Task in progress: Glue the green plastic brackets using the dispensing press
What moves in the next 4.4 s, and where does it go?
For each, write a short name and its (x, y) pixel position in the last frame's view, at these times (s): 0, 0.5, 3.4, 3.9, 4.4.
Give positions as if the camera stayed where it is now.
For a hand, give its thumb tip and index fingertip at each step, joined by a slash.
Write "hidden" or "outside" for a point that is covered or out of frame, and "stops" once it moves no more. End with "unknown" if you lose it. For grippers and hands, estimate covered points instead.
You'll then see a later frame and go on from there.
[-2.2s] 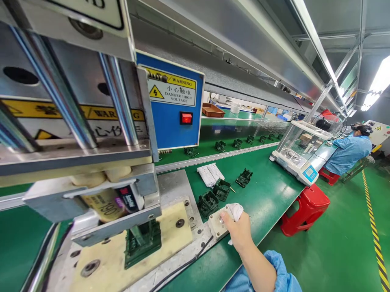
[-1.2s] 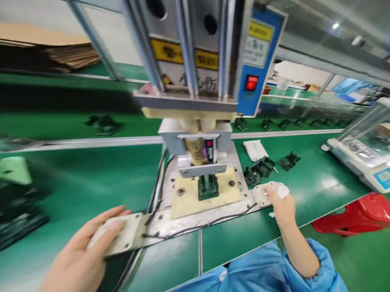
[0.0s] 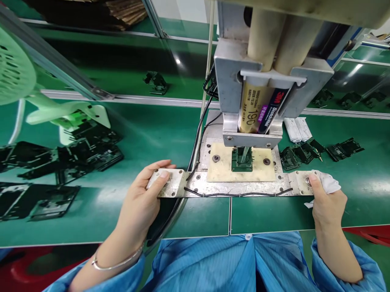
green plastic bracket: (242, 159) (242, 159) hidden (198, 84) (198, 84)
green plastic bracket: (157, 83) (157, 83) (157, 83) (172, 115) (191, 159)
crumpled white cloth: (328, 183) (328, 184) hidden hidden (322, 203)
left hand: (171, 169)/(170, 163) (223, 170)/(213, 138) unknown

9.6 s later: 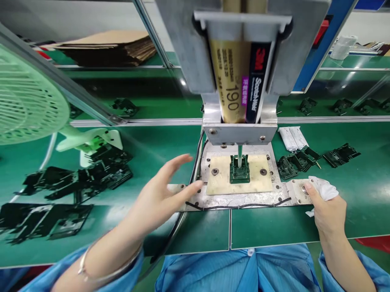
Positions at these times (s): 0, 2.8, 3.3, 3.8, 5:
green plastic bracket: (303, 161) (303, 161) (306, 158) (273, 231) (239, 172)
crumpled white cloth: (325, 190) (340, 190) (329, 157) hidden (326, 189)
right hand: (304, 183)/(310, 183) (319, 179)/(323, 177) (305, 155)/(309, 158) unknown

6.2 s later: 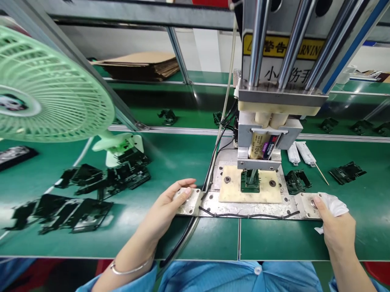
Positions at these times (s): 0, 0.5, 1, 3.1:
left hand: (195, 186)/(195, 182) (194, 187)/(194, 182) (193, 186)/(194, 181) (231, 188)/(221, 159)

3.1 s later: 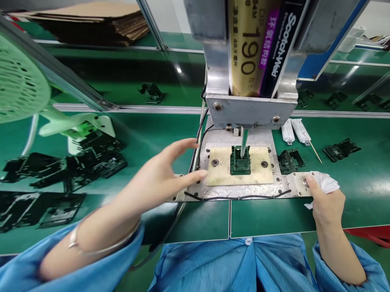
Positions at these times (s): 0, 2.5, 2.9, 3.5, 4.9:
green plastic bracket: (290, 161) (287, 161) (275, 189) (242, 165) (239, 163)
crumpled white cloth: (327, 183) (306, 149) (310, 183) (336, 194) (323, 182)
right hand: (306, 175)/(310, 175) (293, 153)/(294, 148) (289, 178)/(287, 166) (315, 187)/(316, 178) (305, 174)/(311, 171)

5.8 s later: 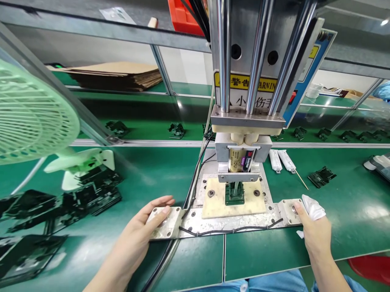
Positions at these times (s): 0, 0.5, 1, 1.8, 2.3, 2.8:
left hand: (173, 204)/(172, 198) (176, 206)/(172, 198) (177, 205)/(172, 199) (178, 206)/(172, 199) (179, 206)/(173, 200) (218, 207)/(210, 174)

